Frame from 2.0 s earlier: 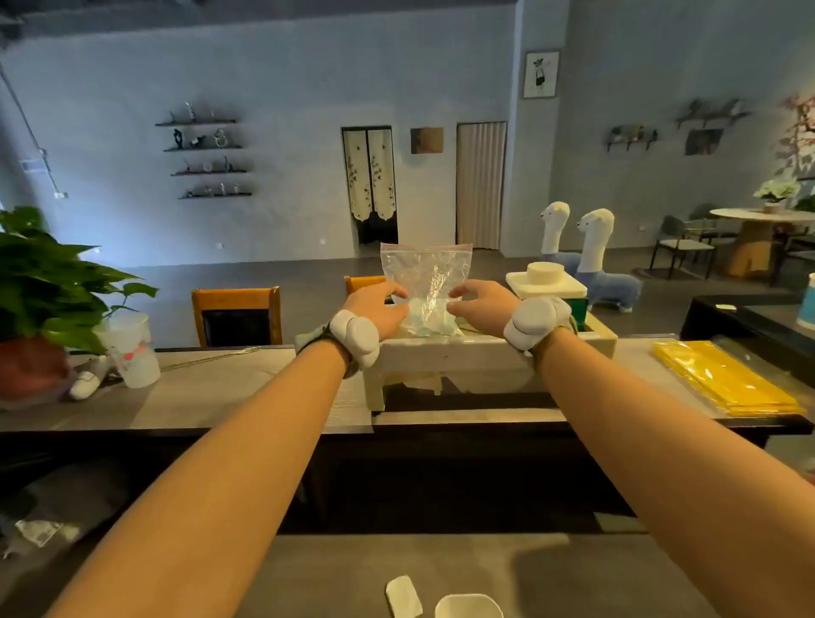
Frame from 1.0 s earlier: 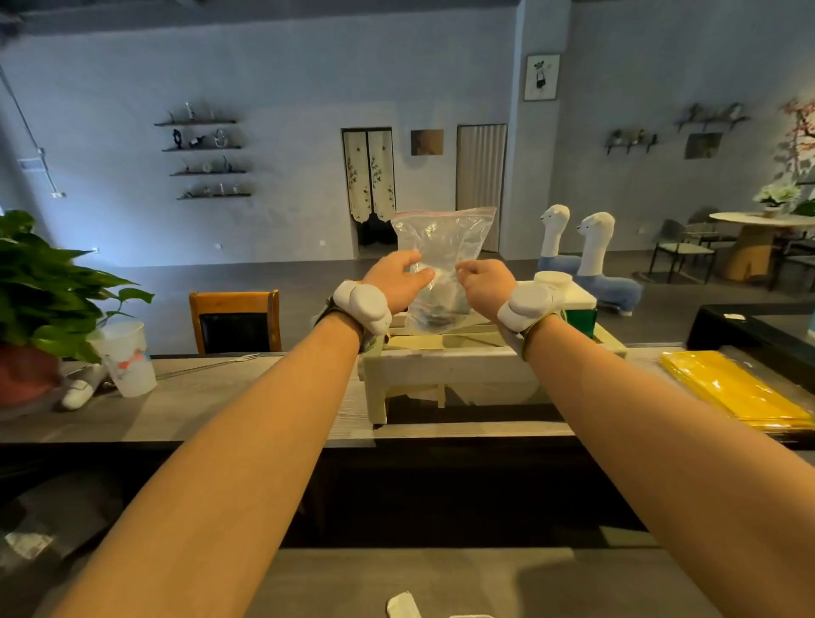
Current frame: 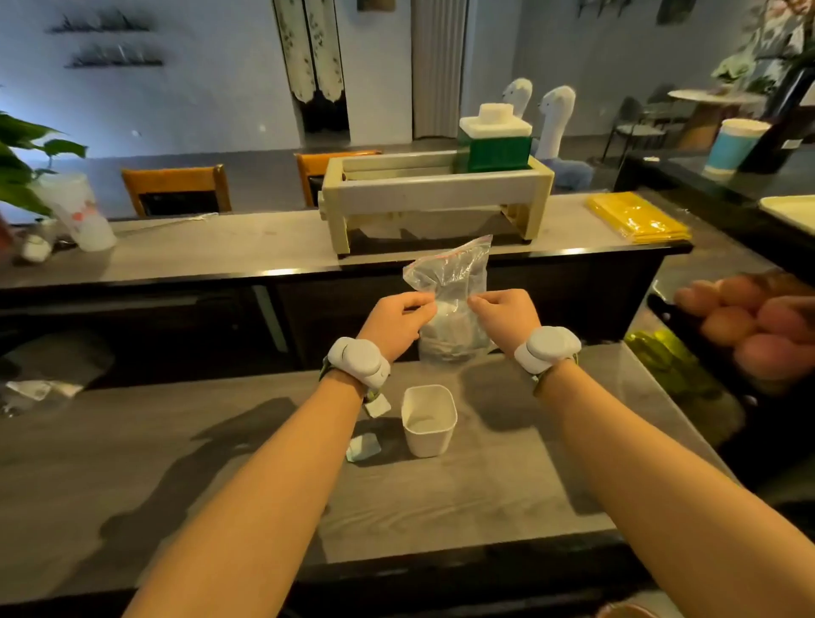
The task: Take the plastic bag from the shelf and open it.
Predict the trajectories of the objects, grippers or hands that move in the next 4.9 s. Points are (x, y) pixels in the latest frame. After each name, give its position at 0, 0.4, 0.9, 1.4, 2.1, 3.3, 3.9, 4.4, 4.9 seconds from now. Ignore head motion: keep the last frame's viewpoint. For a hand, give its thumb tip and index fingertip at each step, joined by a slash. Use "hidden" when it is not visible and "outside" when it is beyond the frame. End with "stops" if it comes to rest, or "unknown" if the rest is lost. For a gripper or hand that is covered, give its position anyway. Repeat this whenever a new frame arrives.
clear zip plastic bag: (451, 303) (496, 384) (513, 449) (522, 450) (518, 449) (504, 441) (512, 420) (514, 414) (501, 396)
pile of wet wipe packets: (452, 334) (495, 413) (509, 483) (510, 481) (509, 478) (512, 471) (506, 455) (506, 418) (489, 415)
left hand: (434, 303)/(435, 291) (481, 400)/(482, 379) (509, 468)/(516, 470) (506, 437)/(507, 427) (471, 412)/(476, 423) (523, 481)/(468, 445) (521, 472)/(493, 440) (483, 396)/(481, 405) (470, 358)/(473, 371)
right hand: (473, 299)/(476, 314) (508, 374)/(512, 395) (520, 442)/(516, 442) (530, 443)/(525, 435) (552, 439)/(548, 442) (536, 475)/(529, 446) (532, 439)/(536, 451) (539, 408)/(539, 409) (532, 357)/(535, 371)

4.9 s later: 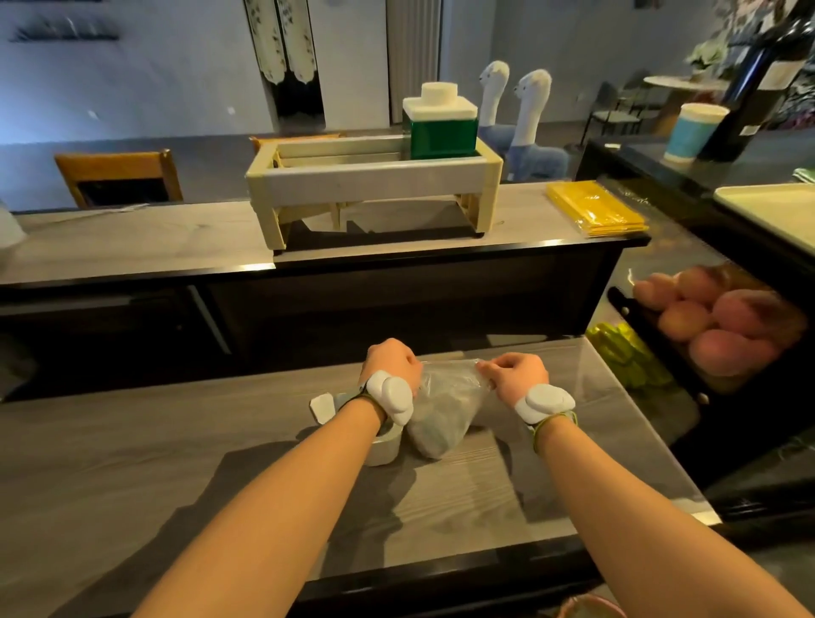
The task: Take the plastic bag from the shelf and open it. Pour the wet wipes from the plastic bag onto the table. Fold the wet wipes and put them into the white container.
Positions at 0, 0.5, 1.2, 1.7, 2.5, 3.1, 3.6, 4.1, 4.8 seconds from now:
clear zip plastic bag: (444, 405) (442, 380) (507, 400) (547, 424) (564, 395) (568, 413) stops
white plastic container: (383, 445) (383, 445) (383, 445) (383, 445) (383, 445) (383, 445) (365, 402) (349, 408) (353, 387)
pile of wet wipe packets: (441, 422) (445, 441) stops
left hand: (413, 365)/(417, 379) (408, 333)/(414, 346) (478, 383)/(472, 383) (529, 422)/(540, 423) (493, 390)/(508, 393) (352, 420)/(330, 413) (353, 417)/(354, 411) (318, 400)/(352, 401) (336, 408)/(341, 403)
right hand: (480, 362)/(483, 377) (477, 332)/(475, 344) (569, 374)/(542, 396) (584, 423)/(589, 403) (532, 378)/(543, 365) (421, 416)/(420, 420) (391, 384)/(396, 379) (363, 372)/(369, 368) (373, 356)/(372, 359)

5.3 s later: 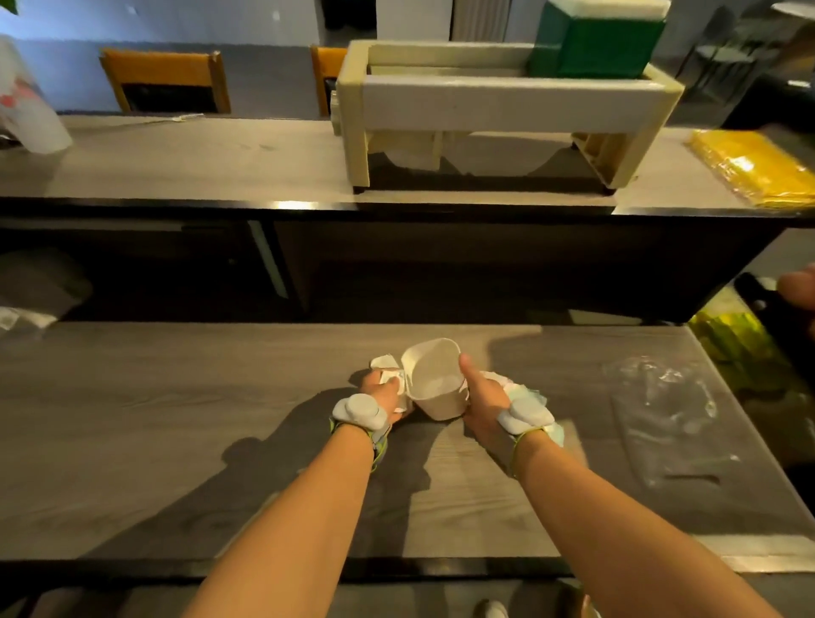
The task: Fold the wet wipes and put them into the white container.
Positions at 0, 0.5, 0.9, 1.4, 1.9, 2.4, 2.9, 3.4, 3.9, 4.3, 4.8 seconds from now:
white plastic container: (436, 378) (446, 376) (445, 398) stops
white wet wipe packet: (385, 363) (385, 363) (385, 363) (385, 363) (385, 363) (385, 363) (385, 363) (363, 495) (372, 455) (358, 420) hidden
blue-and-white wet wipe packet: (365, 425) (365, 425) (365, 425) (365, 425) (357, 430) (320, 426) (311, 438) (311, 441) (318, 455) hidden hidden
small stack of wet wipe packets: (393, 386) (400, 386) (393, 407) (330, 429) (313, 437) (311, 421) (304, 431) (303, 433) (310, 442) (338, 423) (375, 405)
left hand: (396, 379)/(397, 370) (403, 375)/(398, 371) (393, 398)/(398, 395) (324, 422)/(314, 420) (314, 421)/(307, 423) (313, 415)/(315, 412) (305, 426)/(308, 415) (306, 425)/(306, 419) (316, 435)/(315, 426) (341, 407)/(350, 414) (356, 370)/(395, 391)
right hand: (457, 354)/(449, 384) (462, 378)/(462, 389) (461, 392)/(468, 398) (378, 403)/(368, 389) (365, 430)/(370, 409) (356, 399)/(364, 398) (369, 422)/(370, 404) (347, 495)/(376, 454) (365, 452)/(376, 451) (345, 439)/(355, 406) (372, 413)/(376, 411)

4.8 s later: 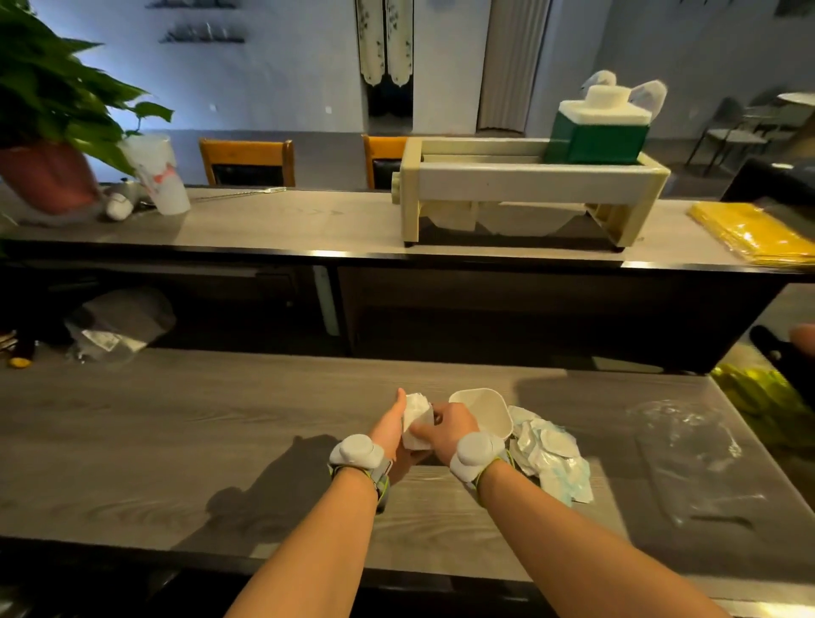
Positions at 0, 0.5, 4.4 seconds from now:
small stack of wet wipe packets: (416, 420) (492, 381) (395, 433)
left hand: (402, 389)/(432, 411) (424, 366)/(424, 372) (428, 467)/(435, 470)
right hand: (414, 426)/(417, 427) (486, 381)/(494, 375) (505, 461)/(504, 453)

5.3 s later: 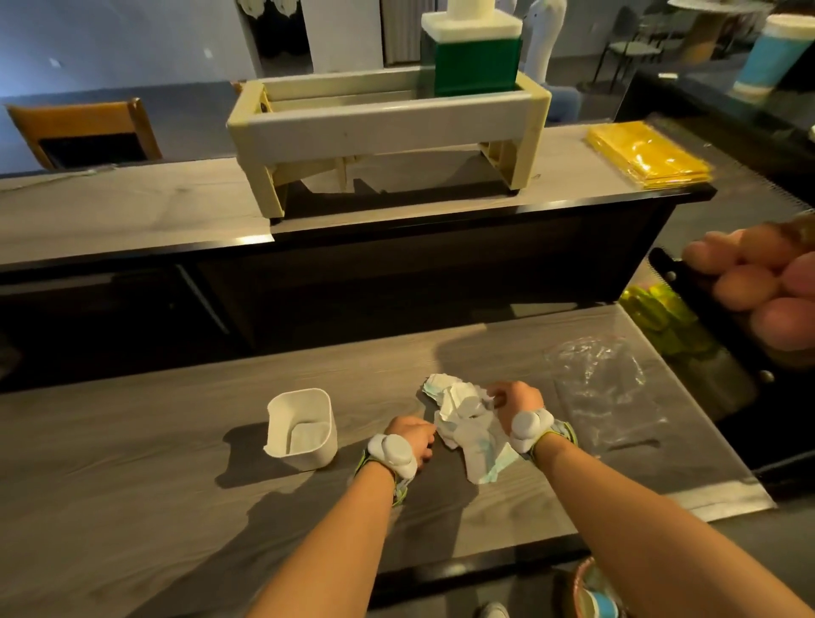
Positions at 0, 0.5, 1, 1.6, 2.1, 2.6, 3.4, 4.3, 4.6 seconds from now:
small bunch of wet wipe packets: hidden (526, 409) (519, 402) (469, 395) (433, 401) (424, 409) (404, 416) (399, 407) (405, 404)
left hand: (430, 432)/(433, 436) (432, 443)/(435, 447) (448, 425)/(450, 429) (452, 401)/(461, 414) (421, 403)/(423, 400) (426, 400)/(432, 407) (393, 406)/(400, 406) (396, 404)/(400, 394) (400, 395)/(407, 389)
right hand: (505, 405)/(489, 401) (494, 441)/(513, 421) (519, 420)/(520, 407) (476, 394)/(462, 390) (449, 405)/(449, 397) (426, 408)/(423, 404) (443, 362)/(450, 362) (465, 406)/(470, 400) (446, 382)/(448, 383)

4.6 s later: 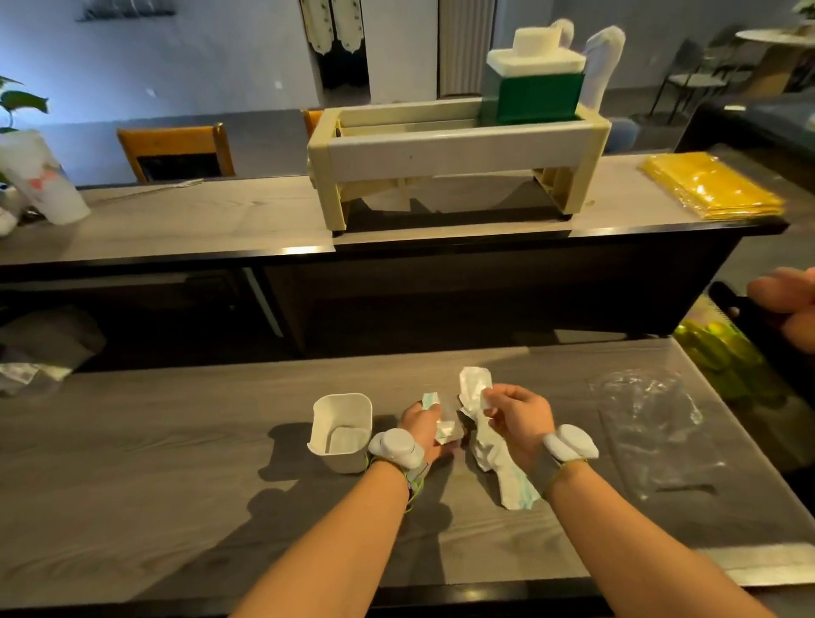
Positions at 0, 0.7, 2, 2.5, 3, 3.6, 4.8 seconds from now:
small bunch of wet wipe packets: (442, 419) (381, 381) (340, 436) stops
left hand: (439, 409)/(445, 404) (358, 354)/(378, 374) (311, 417)/(307, 430) (312, 414)/(318, 432) (309, 415)/(307, 431) (448, 395)/(453, 403) (481, 393)/(482, 414)
right hand: (486, 400)/(487, 401) (375, 385)/(376, 391) (333, 406)/(340, 393) (336, 426)/(341, 417) (329, 404)/(331, 414) (496, 413)/(498, 410) (521, 403)/(522, 393)

